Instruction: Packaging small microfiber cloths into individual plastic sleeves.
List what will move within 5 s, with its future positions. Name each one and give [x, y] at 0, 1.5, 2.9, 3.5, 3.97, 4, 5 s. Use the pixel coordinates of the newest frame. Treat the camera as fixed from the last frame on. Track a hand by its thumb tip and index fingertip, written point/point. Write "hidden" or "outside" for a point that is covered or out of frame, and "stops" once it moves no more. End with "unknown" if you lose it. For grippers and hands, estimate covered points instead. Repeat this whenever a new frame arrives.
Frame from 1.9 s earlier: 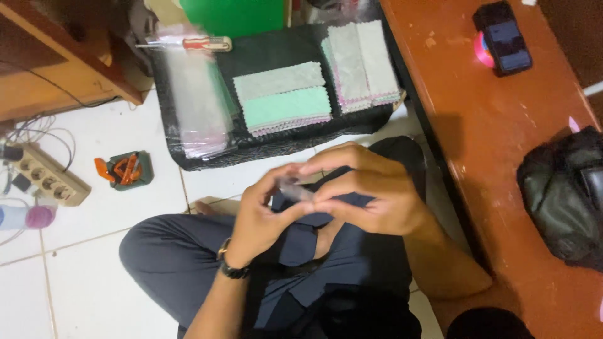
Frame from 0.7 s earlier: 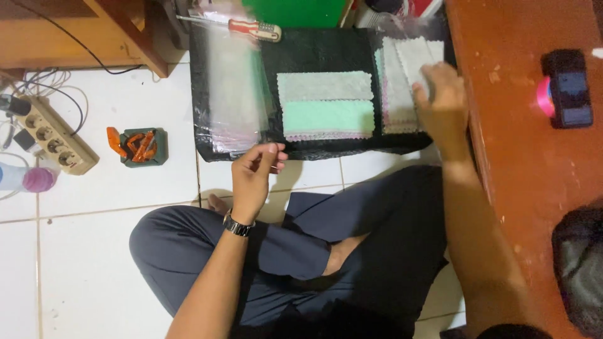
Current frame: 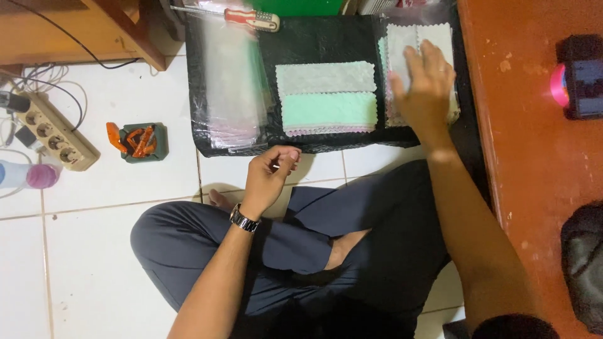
grey cloth in clear sleeve: [405, 64] [403, 84] stops
mint green microfiber cloth: [329, 109] [301, 114] [313, 174] [305, 200] [308, 199] [308, 200] [307, 214]
clear plastic sleeve: hidden hidden hidden [236, 96] [229, 100] [229, 102] [243, 173]
left hand: [294, 157]/[299, 155] [288, 170]/[291, 164] [257, 146]/[260, 137] [224, 99]/[224, 88] [214, 92]/[213, 79] [212, 90]/[208, 74] [257, 185]/[259, 181]
right hand: [401, 70]/[411, 49] [306, 121]/[307, 121] [316, 179]/[317, 179] [304, 198]/[303, 196] [310, 199]/[306, 199] [309, 199]/[306, 198] [311, 211]/[314, 202]

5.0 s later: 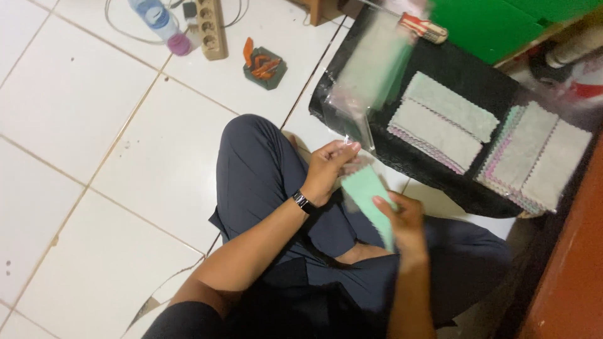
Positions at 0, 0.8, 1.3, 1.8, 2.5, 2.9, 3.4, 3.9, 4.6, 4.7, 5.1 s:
mint green microfiber cloth: [369, 200] [462, 200] [386, 160] [394, 143] [395, 184] [446, 190] [424, 191] [400, 191] [408, 184] [405, 186] [397, 182]
clear plastic sleeve: [351, 127] [339, 119] [348, 148] [370, 176] [367, 94] [378, 86] [384, 86] [385, 80] [390, 86] [394, 87] [399, 87]
left hand: [357, 144]/[356, 143] [328, 125]/[323, 120] [349, 154]/[334, 137] [363, 164]/[366, 157] [372, 101]/[371, 94] [375, 102]/[378, 96] [386, 98]/[388, 92] [383, 100]/[385, 92] [389, 105]/[392, 98] [390, 107]/[393, 98] [392, 102]/[393, 92]
right hand: [375, 199]/[380, 195] [465, 209]/[471, 194] [389, 157]/[389, 157] [398, 141]/[401, 137] [405, 184]/[400, 176] [457, 197]/[455, 181] [448, 180]/[455, 169] [406, 193]/[416, 189] [412, 188]/[416, 178] [409, 187]/[414, 176] [401, 180]/[401, 169]

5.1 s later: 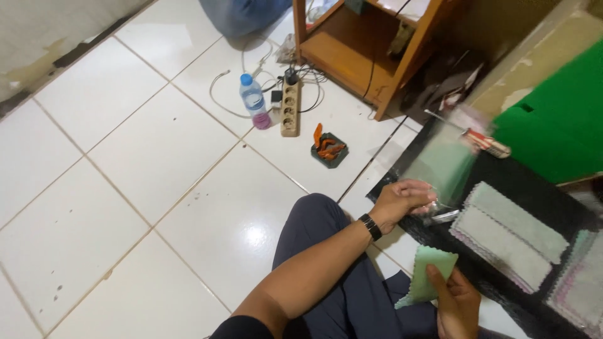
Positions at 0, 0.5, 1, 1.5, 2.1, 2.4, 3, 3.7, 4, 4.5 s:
mint green microfiber cloth: [429, 273] [454, 272] [461, 281] [474, 274] [443, 216] [446, 213] [440, 219] [437, 229] [441, 233] [445, 229]
clear plastic sleeve: [435, 186] [440, 186] [431, 189] [426, 170] [415, 165] [423, 164] [424, 166] [420, 169] [426, 170] [440, 173]
left hand: [429, 198]/[429, 189] [428, 195]/[429, 191] [426, 194]/[424, 188] [421, 182]/[421, 179] [417, 169]/[421, 171] [429, 177]/[436, 177] [432, 186]/[441, 185] [423, 183]/[438, 180] [432, 198]/[445, 194] [436, 208]/[447, 196]
right hand: [433, 273]/[432, 261] [463, 267]/[454, 257] [470, 272]/[462, 261] [486, 255]/[481, 257] [448, 203]/[457, 207] [451, 198]/[456, 204] [447, 200]/[451, 207] [442, 208]/[460, 200] [448, 205]/[462, 198] [457, 204]/[467, 198]

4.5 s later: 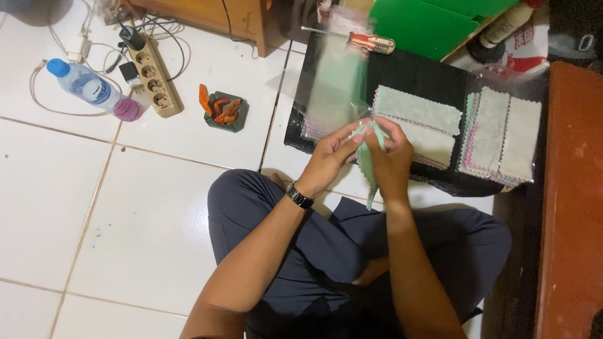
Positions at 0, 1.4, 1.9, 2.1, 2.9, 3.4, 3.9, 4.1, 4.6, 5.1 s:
mint green microfiber cloth: [368, 155] [348, 155] [351, 158] [348, 156] [370, 164] [439, 290] [509, 290] [492, 278] [403, 274] [380, 214]
clear plastic sleeve: [347, 102] [326, 113] [334, 115] [333, 123] [362, 153] [433, 283] [490, 273] [477, 261] [410, 256] [380, 204]
left hand: [354, 140]/[361, 122] [349, 139]/[359, 129] [356, 139]/[365, 148] [351, 138]/[362, 141] [369, 173]/[370, 185] [387, 259]/[398, 250] [413, 219]/[409, 201] [416, 224]/[408, 204] [397, 228]/[401, 178] [358, 171]/[366, 168]
right hand: [370, 128]/[378, 116] [362, 143]/[368, 123] [364, 144]/[372, 130] [362, 141]/[370, 128] [380, 162]/[380, 164] [413, 251]/[396, 226] [441, 231]/[453, 212] [431, 223]/[443, 208] [443, 207]/[447, 205] [376, 214]/[375, 204]

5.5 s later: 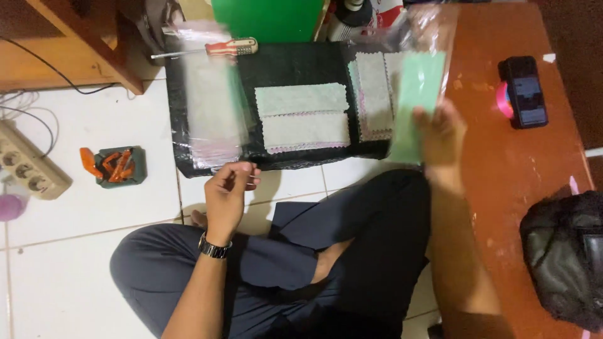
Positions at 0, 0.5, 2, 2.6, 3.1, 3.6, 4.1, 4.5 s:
mint green microfiber cloth: [417, 104] [398, 77] [402, 77] [399, 87] stops
clear plastic sleeve: [421, 87] [396, 70] [400, 70] [397, 82] stops
pale grey-green microfiber cloth: [301, 99] [301, 99] [301, 99] [290, 95] [339, 73] [352, 217] [339, 214] [335, 226]
clear plastic sleeve: hidden hidden hidden hidden hidden [211, 108] [209, 113] [234, 155]
left hand: [246, 165]/[252, 167] [268, 174]/[270, 169] [276, 184]/[276, 178] [282, 186]/[284, 185] [243, 150]/[246, 141] [217, 123]/[216, 121] [209, 127]/[179, 115] [247, 164]/[230, 150]
right hand: [414, 111]/[424, 100] [386, 98]/[397, 82] [359, 92]/[375, 75] [298, 109]/[292, 106] [344, 62]/[338, 51] [353, 195]/[354, 195] [339, 198]/[332, 194] [326, 202]/[326, 207]

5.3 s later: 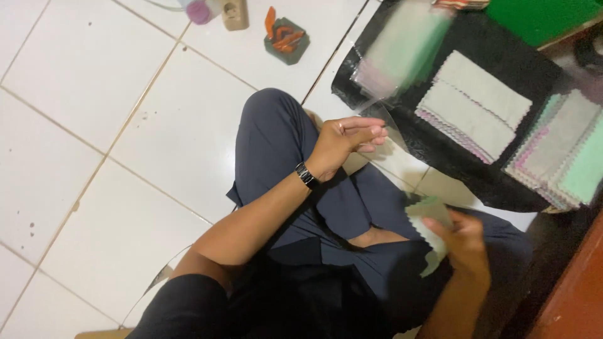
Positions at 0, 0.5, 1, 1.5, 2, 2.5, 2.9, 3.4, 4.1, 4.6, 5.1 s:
pale grey-green microfiber cloth: [430, 229] [437, 221] [502, 246] [480, 210] [438, 162] [426, 124] [429, 122] [423, 128] [413, 141] [376, 163] [377, 170]
clear plastic sleeve: [386, 127] [391, 175] [415, 235] [407, 95] [405, 66] [410, 57] [416, 70] [421, 73] [423, 94] [372, 124] [369, 136]
left hand: [378, 129]/[380, 121] [373, 136]/[373, 128] [366, 231]/[384, 221] [407, 112]/[405, 98] [414, 80]/[408, 68] [409, 69]/[418, 72] [423, 98]/[427, 87] [417, 103]/[426, 97] [402, 122]/[392, 129] [350, 155]/[356, 158] [352, 164]/[357, 170]
right hand: [428, 217]/[430, 213] [441, 212]/[441, 205] [496, 247]/[506, 222] [483, 195]/[489, 191] [464, 148]/[447, 146] [435, 110]/[435, 116] [435, 104]/[438, 105] [440, 104]/[465, 99] [421, 127]/[442, 110] [390, 167]/[402, 152] [390, 179]/[404, 166]

